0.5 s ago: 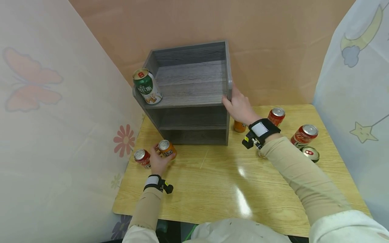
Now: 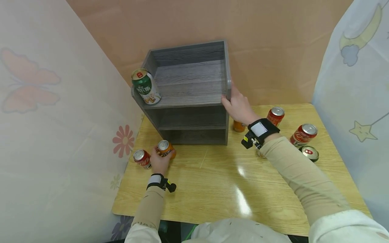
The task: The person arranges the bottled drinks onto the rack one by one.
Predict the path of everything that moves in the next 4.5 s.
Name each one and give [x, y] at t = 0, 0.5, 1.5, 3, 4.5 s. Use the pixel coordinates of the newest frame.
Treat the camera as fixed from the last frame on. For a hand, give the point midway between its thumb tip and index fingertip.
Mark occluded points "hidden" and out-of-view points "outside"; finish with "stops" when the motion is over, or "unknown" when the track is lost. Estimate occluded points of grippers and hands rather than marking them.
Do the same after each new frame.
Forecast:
orange Fanta can: [166, 148] [166, 149] [156, 133] [160, 118] [163, 116]
left hand: [168, 149] [168, 149] [159, 132] [162, 116] [163, 113]

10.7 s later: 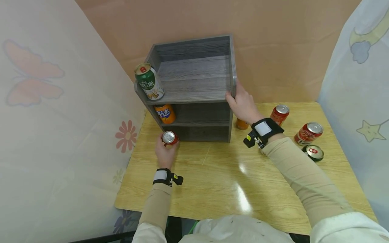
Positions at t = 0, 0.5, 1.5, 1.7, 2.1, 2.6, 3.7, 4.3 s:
red Coca-Cola can: [170, 138] [173, 134] stops
left hand: [174, 138] [176, 134] [177, 129] [177, 129] [177, 128] [176, 128] [173, 130] [142, 100]

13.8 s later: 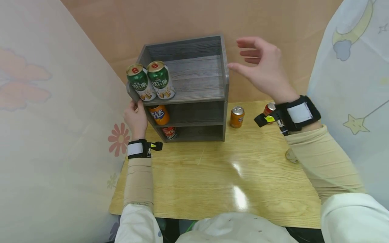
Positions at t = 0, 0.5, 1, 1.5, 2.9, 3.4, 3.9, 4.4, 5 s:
green and white kvass can: [291, 156] [291, 156] [291, 156] [291, 156] [299, 151] [303, 147] [300, 133] [292, 113] [287, 80]
right hand: [237, 51] [290, 80] [313, 116] [320, 143] [304, 152] [306, 148] [306, 134] [300, 111] [294, 76]

